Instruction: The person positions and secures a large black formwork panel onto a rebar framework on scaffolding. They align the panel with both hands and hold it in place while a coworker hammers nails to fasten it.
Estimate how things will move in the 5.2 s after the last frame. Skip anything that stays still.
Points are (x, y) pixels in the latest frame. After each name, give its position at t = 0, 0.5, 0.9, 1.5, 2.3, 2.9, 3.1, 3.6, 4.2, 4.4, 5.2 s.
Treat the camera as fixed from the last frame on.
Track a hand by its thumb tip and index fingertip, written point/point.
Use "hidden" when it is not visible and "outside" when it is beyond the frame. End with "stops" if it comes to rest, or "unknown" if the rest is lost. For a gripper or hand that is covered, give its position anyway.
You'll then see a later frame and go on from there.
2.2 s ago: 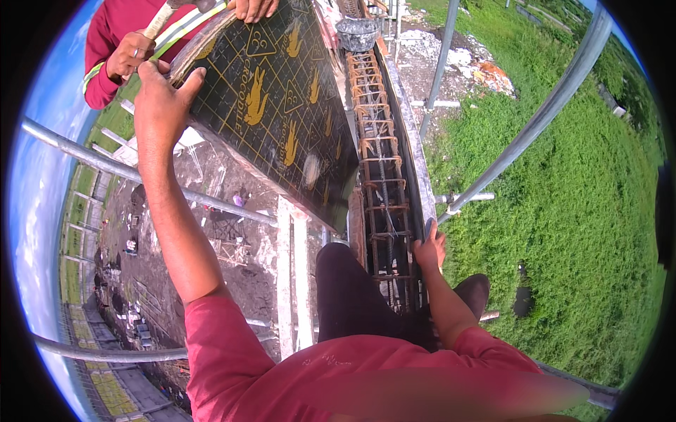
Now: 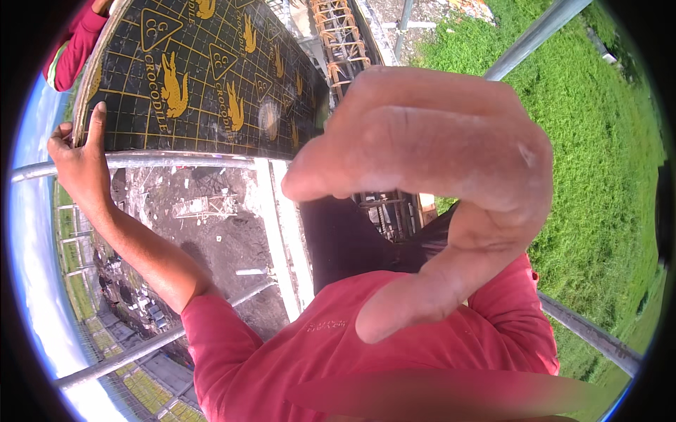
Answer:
black plywood formwork panel with wooden frame: (206, 79) (189, 84) (183, 80) (172, 126) (179, 163) (214, 191) (215, 197) (209, 236) (209, 230) (221, 202) (240, 163)
left hand: (102, 105)/(73, 128) (101, 137)/(80, 158) (106, 160)/(81, 177) (143, 239)/(102, 263) (198, 343)/(189, 302) (239, 235)/(265, 219) (241, 231)/(266, 215) (244, 245)/(267, 227) (247, 245)/(269, 224) (251, 245)/(269, 223) (240, 219)/(257, 203)
right hand: (373, 303)/(331, 205) (288, 51)/(293, 37) outside outside (166, 1)/(153, 17) (144, 116)/(144, 110) (147, 135)/(160, 134) (113, 166)/(145, 166) (120, 167)/(149, 159) (108, 156)/(139, 151) (159, 115)/(175, 124)

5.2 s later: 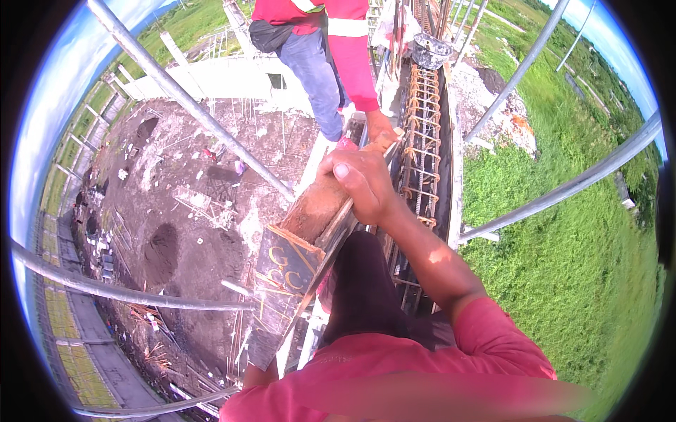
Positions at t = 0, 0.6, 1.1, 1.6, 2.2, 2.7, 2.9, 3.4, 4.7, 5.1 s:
black plywood formwork panel with wooden frame: (330, 227) (302, 218) (325, 223) (325, 226) (356, 173) (380, 161) (381, 159) (387, 144) (381, 146) (385, 158)
left hand: (280, 263)/(300, 257) (161, 214)/(197, 212) (240, 260)/(247, 266) (256, 289)/(251, 292) (332, 208)/(319, 216) (375, 165)/(356, 174) (373, 160)/(359, 172) (376, 162)/(354, 169) (380, 182)/(362, 176) (384, 187)/(366, 180)
right hand: (337, 165)/(327, 174) (274, 161)/(287, 167) (249, 260)/(256, 248) (422, 215)/(430, 207) (419, 234)/(437, 226) (416, 237)/(435, 228) (414, 238)/(433, 228) (415, 235)/(433, 226) (595, 195)/(591, 192) (598, 199)/(594, 196)

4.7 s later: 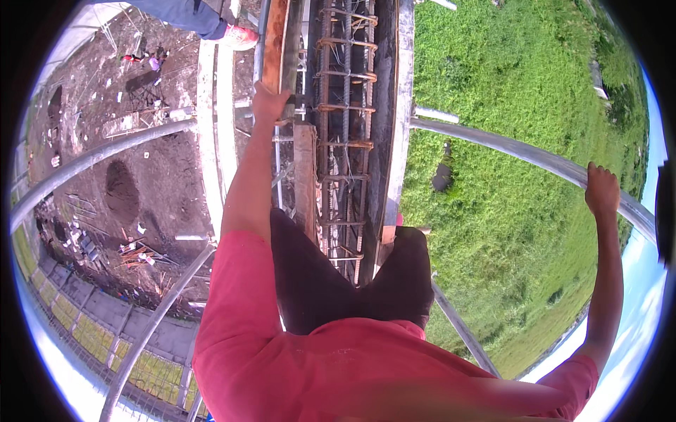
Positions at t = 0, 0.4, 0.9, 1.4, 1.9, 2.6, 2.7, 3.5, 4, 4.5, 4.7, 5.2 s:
black plywood formwork panel with wooden frame: (281, 37) (290, 50) (289, 64) (302, 98) (295, 92) (304, 32) (306, 11) (297, 46) (282, 69) (298, 93) (299, 113) (304, 83)
left hand: (288, 91)/(261, 86) (296, 95)/(269, 89) (293, 72)/(269, 70) (308, 81)/(278, 74) (303, 83)/(279, 76) (318, 93)/(283, 77) (319, 94)/(284, 79) (311, 92)/(281, 83) (300, 89)/(269, 81) (309, 91)/(279, 81) (311, 87)/(280, 75) (323, 83)/(294, 76)
right hand: (598, 182)/(595, 173) (599, 188)/(596, 178) (598, 184)/(595, 178) (599, 183)/(596, 176) (596, 182)/(594, 175) (589, 187)/(588, 182) (588, 187)/(587, 182) (592, 198)/(590, 189) (601, 197)/(600, 187) (471, 117)/(471, 89) (349, 51)/(367, 29) (284, 52)/(319, 16)

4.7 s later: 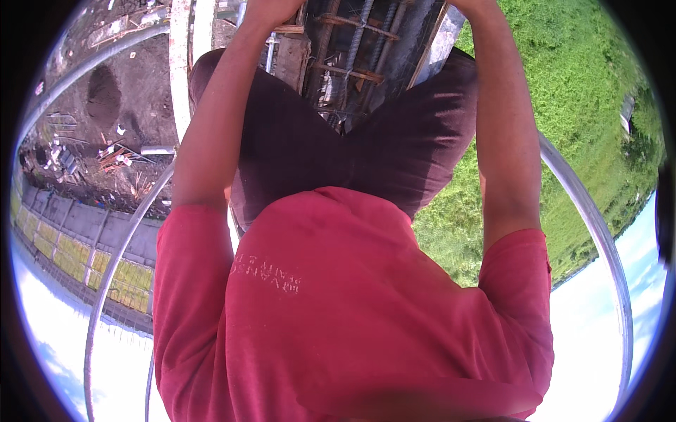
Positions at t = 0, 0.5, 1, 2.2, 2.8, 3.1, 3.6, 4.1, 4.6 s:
black plywood formwork panel with wooden frame: (290, 21) outside outside outside hidden outside outside outside outside

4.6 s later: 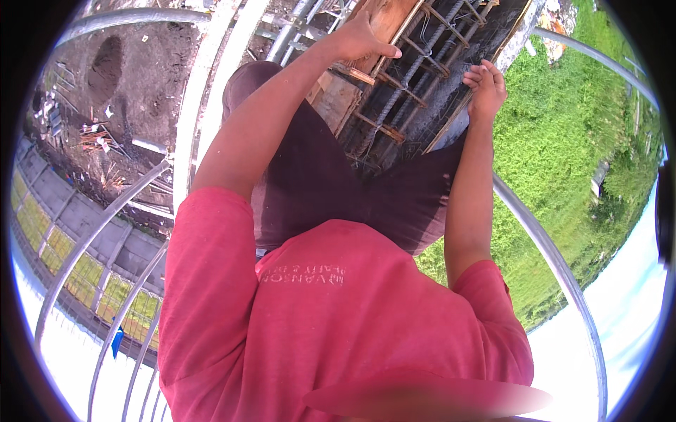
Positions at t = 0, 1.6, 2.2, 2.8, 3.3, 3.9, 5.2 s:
black plywood formwork panel with wooden frame: (393, 19) (390, 12) outside (393, 3) (395, 8) (399, 9) (400, 2)
left hand: (397, 56)/(363, 11) (398, 57)/(362, 11) (380, 54)/(353, 22) (393, 59)/(371, 25) (392, 60)/(360, 23) (387, 66)/(361, 34) (387, 88)/(361, 61)

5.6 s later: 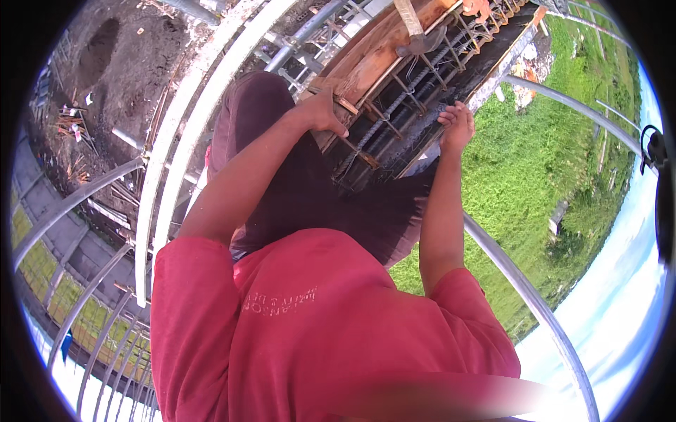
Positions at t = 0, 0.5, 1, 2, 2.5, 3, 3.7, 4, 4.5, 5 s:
black plywood formwork panel with wooden frame: (389, 53) (361, 59) (369, 36) (387, 24) (417, 9) (431, 1) (409, 2) (393, 17) (365, 42) (366, 42)
left hand: (346, 133)/(329, 87) (332, 126)/(320, 89) (315, 120)/(313, 106) (325, 121)/(318, 98) (342, 101)/(317, 72) (344, 98)/(317, 72) (336, 95)/(315, 75) (340, 96)/(317, 78) (344, 98)/(318, 80) (342, 97)/(321, 88)
right hand: (460, 107)/(457, 102) (451, 105)/(450, 98) (451, 97)/(448, 93) (449, 98)/(447, 91) (448, 99)/(445, 94) (446, 103)/(444, 95) (438, 105)/(439, 98) (443, 105)/(443, 98) (445, 100)/(444, 93) (443, 93)/(441, 89)

